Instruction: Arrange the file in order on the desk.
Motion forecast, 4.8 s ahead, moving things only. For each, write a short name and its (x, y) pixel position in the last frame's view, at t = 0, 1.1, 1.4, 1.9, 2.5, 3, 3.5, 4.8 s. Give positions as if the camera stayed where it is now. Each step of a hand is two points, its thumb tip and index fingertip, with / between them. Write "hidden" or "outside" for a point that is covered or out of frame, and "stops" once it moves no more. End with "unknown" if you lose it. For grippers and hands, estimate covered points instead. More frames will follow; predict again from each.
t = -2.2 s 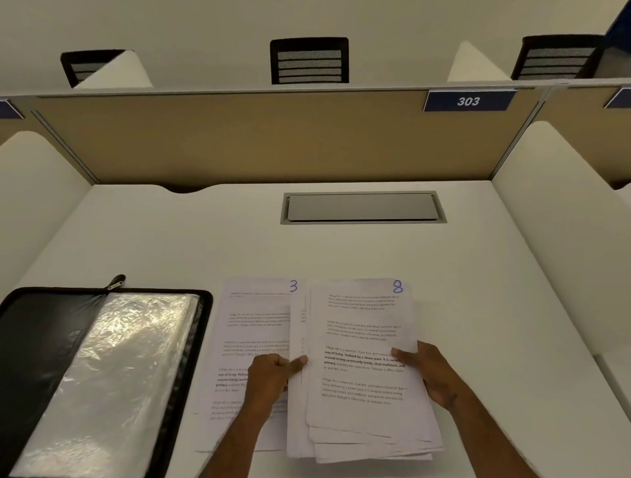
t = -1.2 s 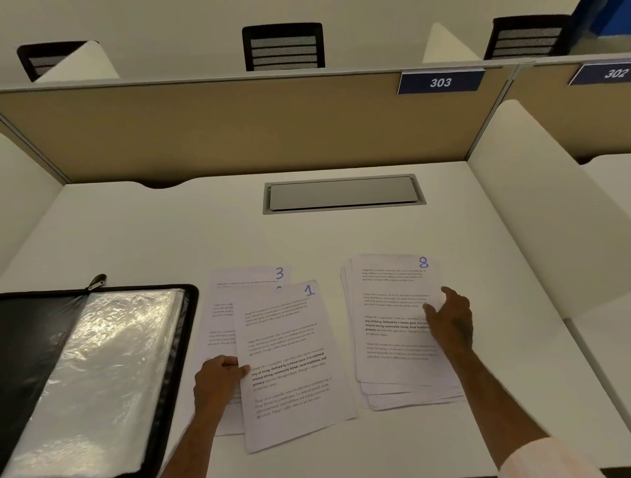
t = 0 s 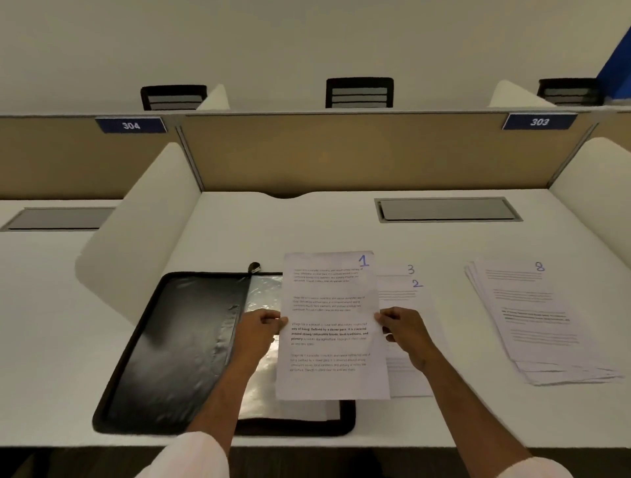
printed sheet numbered 1: (330, 323) (234, 251) (229, 236) (222, 223) (223, 222) (221, 219) stops
left hand: (286, 321)/(282, 319) (202, 247)/(197, 246) (199, 237)/(197, 233) (205, 222)/(196, 224) (202, 222)/(195, 225) (203, 228)/(195, 221) (216, 229)/(207, 216) (395, 321)/(357, 300)
right hand: (377, 315)/(375, 320) (267, 243)/(266, 246) (258, 225)/(258, 228) (248, 213)/(252, 217) (249, 213)/(255, 215) (250, 207)/(255, 213) (255, 226)/(279, 220) (425, 318)/(440, 312)

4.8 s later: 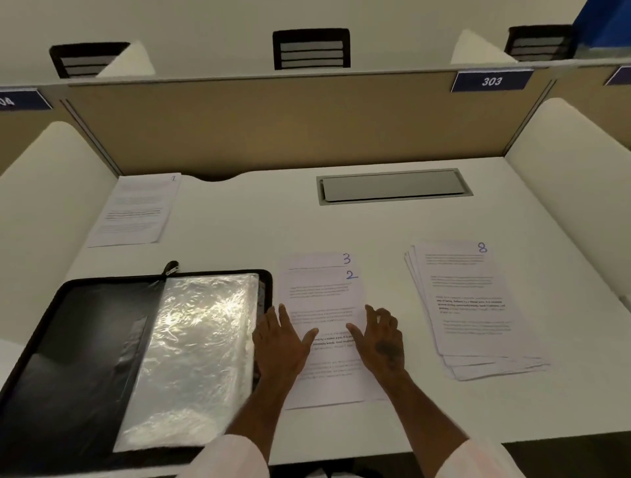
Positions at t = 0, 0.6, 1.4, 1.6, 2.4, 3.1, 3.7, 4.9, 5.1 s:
printed sheet numbered 2: (330, 335) (332, 336) (313, 308) (284, 291) (210, 218) (206, 208) stops
left hand: (315, 326)/(278, 303) (322, 341)/(282, 317) (276, 310)/(275, 309) (242, 296)/(242, 299) (172, 217)/(170, 223) (176, 206)/(171, 211) (178, 206)/(163, 198) (311, 316)/(278, 296) (313, 314)/(276, 306)
right hand: (348, 321)/(371, 309) (355, 325)/(369, 318) (353, 292)/(355, 298) (322, 275)/(325, 282) (240, 205)/(244, 211) (233, 196)/(239, 202) (243, 206)/(257, 211) (349, 316)/(368, 293) (356, 310)/(374, 298)

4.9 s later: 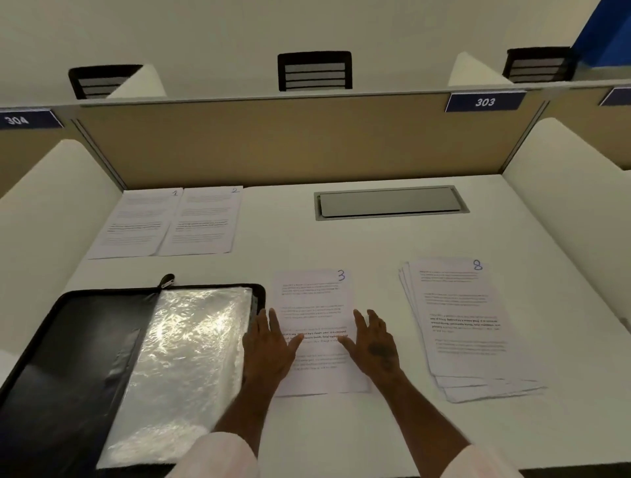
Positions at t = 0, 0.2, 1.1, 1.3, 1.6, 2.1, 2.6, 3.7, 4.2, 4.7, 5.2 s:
printed sheet numbered 3: (317, 330) (317, 330) (320, 329) (316, 317) (292, 275) (268, 225) (269, 218) stops
printed sheet numbered 8: (465, 317) (465, 317) (465, 317) (465, 317) (465, 317) (465, 317) (465, 317) (465, 317) (465, 317) (465, 317) (440, 321)
left hand: (302, 332)/(270, 310) (303, 330)/(267, 321) (291, 320)/(281, 317) (285, 312)/(279, 315) (258, 278)/(256, 283) (238, 225)/(234, 233) (242, 218)/(234, 222) (255, 241)/(242, 221) (341, 297)/(323, 269) (459, 330)/(416, 305) (468, 334)/(419, 318)
right hand: (339, 333)/(360, 310) (347, 326)/(366, 315) (350, 323)/(358, 333) (350, 306)/(354, 319) (327, 271)/(332, 281) (300, 220)/(301, 227) (298, 210)/(301, 217) (286, 245)/(309, 240) (383, 294)/(399, 292) (488, 331)/(500, 319) (497, 332)/(518, 318)

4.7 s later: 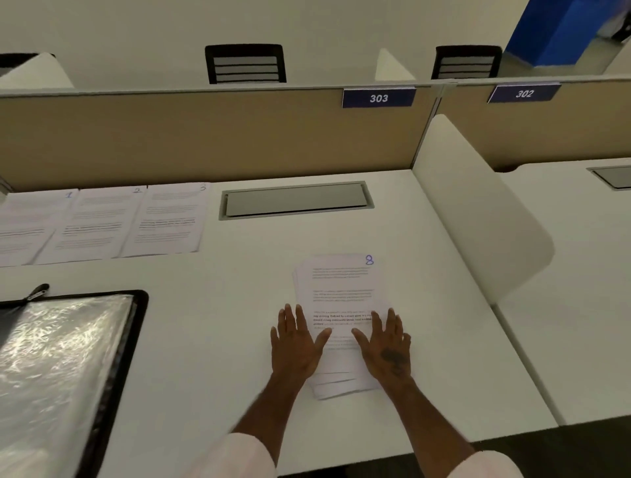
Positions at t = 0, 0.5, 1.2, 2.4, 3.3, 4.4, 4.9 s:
printed sheet numbered 8: (343, 315) (342, 316) (326, 323) (222, 315) (251, 266) stops
printed sheet numbered 9: hidden hidden hidden (140, 358) (115, 379) (218, 318) (238, 357)
left hand: (326, 327)/(294, 304) (341, 330)/(301, 316) (301, 336)/(294, 330) (97, 352)/(111, 344) (51, 371)/(68, 362) (35, 361)/(52, 349) (6, 368)/(31, 356)
right hand: (354, 326)/(376, 313) (371, 325)/(394, 311) (355, 330)/(363, 328) (245, 322)/(243, 330) (153, 353)/(168, 354) (246, 322)/(250, 323) (268, 349)/(280, 351)

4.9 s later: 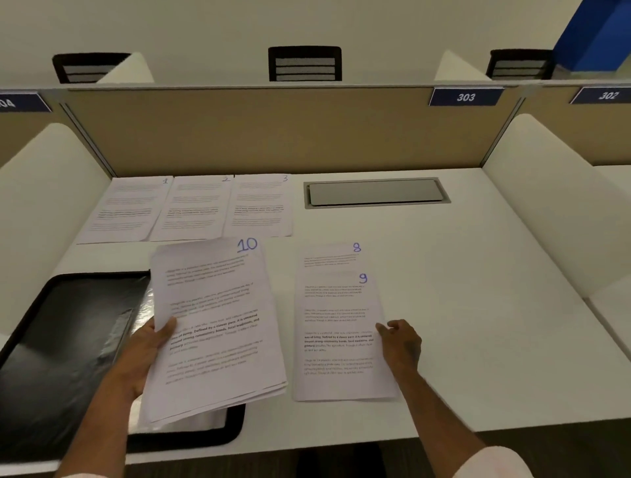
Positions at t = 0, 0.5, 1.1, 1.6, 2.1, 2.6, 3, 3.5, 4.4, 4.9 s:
printed sheet numbered 9: (341, 333) (372, 304) stops
printed sheet numbered 10: (214, 325) (317, 309) (401, 279) (413, 283) (411, 249) stops
printed sheet numbered 7: hidden hidden (338, 314) (336, 323) (352, 316) (433, 323) (484, 331) stops
printed sheet numbered 4: hidden hidden hidden hidden hidden (325, 331) (324, 345) (314, 338) (336, 338) (336, 338)
printed sheet numbered 5: hidden hidden hidden hidden hidden hidden hidden (241, 340) (257, 348) (414, 325)
left hand: (178, 322)/(186, 315) (285, 298)/(288, 291) (314, 301)/(315, 294) (307, 310)/(311, 303) (323, 301)/(319, 293) (296, 322)/(296, 311) (297, 338)/(288, 320) (256, 340)/(253, 335) (232, 342)/(226, 337) (315, 309)/(317, 310)
right hand: (380, 324)/(388, 327) (356, 299)/(361, 293) (444, 269)/(446, 280) (453, 266)/(458, 272) (395, 307)/(398, 299) (474, 320)/(477, 321) (462, 310)/(471, 313) (358, 334)/(361, 335) (336, 319)/(332, 330) (441, 323)/(458, 334)

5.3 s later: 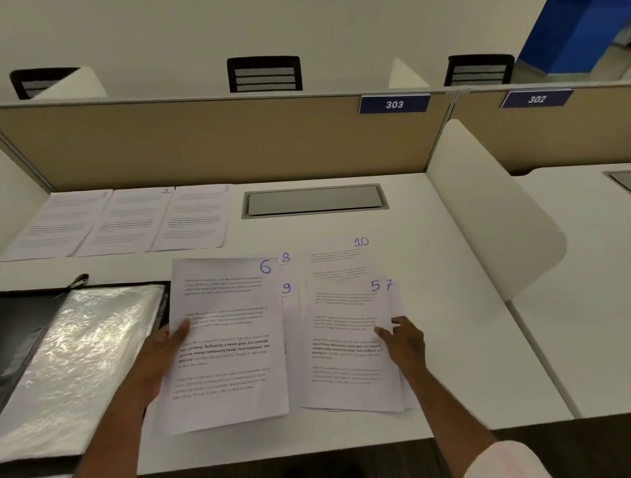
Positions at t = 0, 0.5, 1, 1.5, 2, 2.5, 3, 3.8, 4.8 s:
printed sheet numbered 4: (238, 352) (238, 352) (238, 352) (238, 352) (238, 352) (238, 352) (232, 355) (238, 268) (256, 206)
printed sheet numbered 6: (227, 341) (332, 329) (448, 332) (460, 341) (461, 338) (461, 338) (461, 338) (461, 338) hidden
left hand: (190, 321)/(198, 319) (302, 307)/(305, 308) (341, 311)/(342, 311) (332, 327)/(328, 324) (236, 361)/(206, 339) (219, 374)/(185, 353) (220, 378)/(194, 355) (204, 279)/(202, 284) (231, 213)/(226, 220)
right hand: (376, 329)/(390, 325) (371, 326)/(370, 323) (489, 329)/(483, 330) (482, 325)/(501, 318) (304, 341)/(314, 327) (259, 365)/(283, 339) (269, 354)/(276, 353) (280, 268)/(282, 276) (287, 210)/(290, 217)

